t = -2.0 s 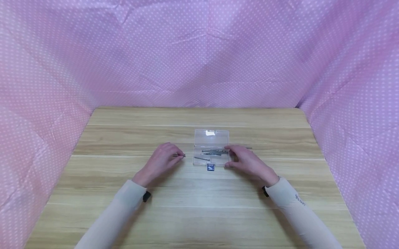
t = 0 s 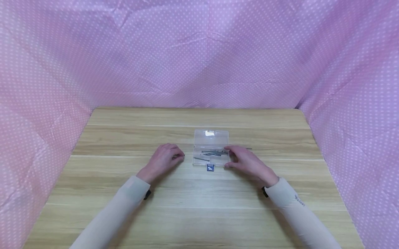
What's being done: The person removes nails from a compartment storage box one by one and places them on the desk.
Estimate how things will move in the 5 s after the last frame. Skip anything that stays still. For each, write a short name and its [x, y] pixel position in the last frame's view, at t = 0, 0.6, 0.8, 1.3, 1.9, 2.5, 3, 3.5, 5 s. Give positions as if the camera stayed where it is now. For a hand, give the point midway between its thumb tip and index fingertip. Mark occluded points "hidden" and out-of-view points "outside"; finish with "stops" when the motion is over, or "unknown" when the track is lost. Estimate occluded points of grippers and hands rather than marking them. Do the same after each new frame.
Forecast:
left hand: [181, 159] [193, 160] [197, 160] [201, 161] [205, 163] [206, 164] [207, 164] [206, 164] [199, 158]

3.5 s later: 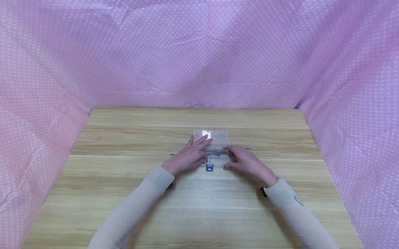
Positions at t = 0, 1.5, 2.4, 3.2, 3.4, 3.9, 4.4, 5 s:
short metal nail: hidden [195, 154] [186, 154] [178, 158] [177, 159] [176, 160] stops
left hand: [205, 163] [198, 157] [187, 157] [179, 160] [178, 160] [178, 162] stops

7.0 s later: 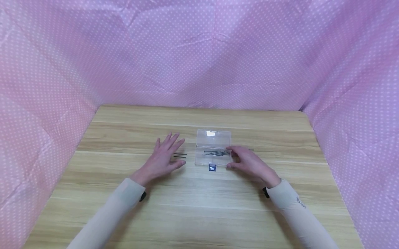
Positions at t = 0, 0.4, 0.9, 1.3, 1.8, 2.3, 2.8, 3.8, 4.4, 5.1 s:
left hand: [182, 152] [190, 153] [199, 155] stops
right hand: [226, 158] [226, 158] [226, 158] [226, 158] [227, 153] [222, 153] [215, 153] stops

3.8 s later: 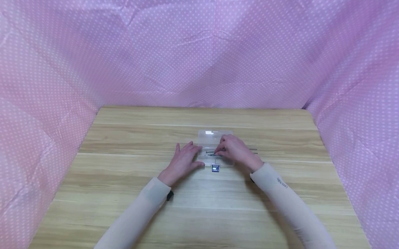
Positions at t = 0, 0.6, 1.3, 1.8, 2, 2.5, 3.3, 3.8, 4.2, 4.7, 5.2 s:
long metal nail: hidden hidden hidden [217, 152] [219, 152] [225, 151] [239, 152] [248, 153] [251, 154] stops
right hand: [215, 156] [216, 157] [216, 156] [217, 155] [218, 154] [225, 155] [240, 155] [248, 155] stops

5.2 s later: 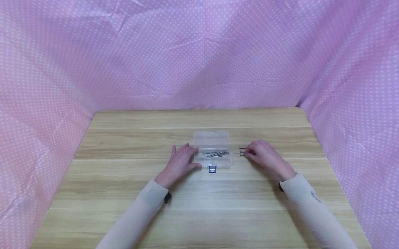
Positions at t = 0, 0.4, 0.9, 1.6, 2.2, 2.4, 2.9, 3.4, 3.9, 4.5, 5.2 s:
right hand: [245, 157] [246, 157] [240, 154] [224, 154] [218, 155] [218, 156] [218, 157] [218, 157] [218, 157] [219, 157] [223, 156]

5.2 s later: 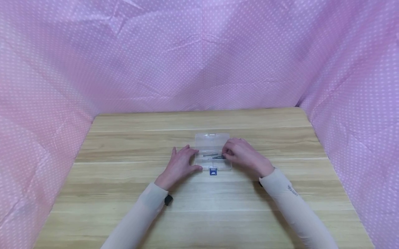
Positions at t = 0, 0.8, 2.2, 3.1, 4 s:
long metal nail: [226, 152] [237, 151] [249, 154] [248, 159] [249, 159]
right hand: [223, 157] [232, 155] [251, 158] [254, 159] [254, 161]

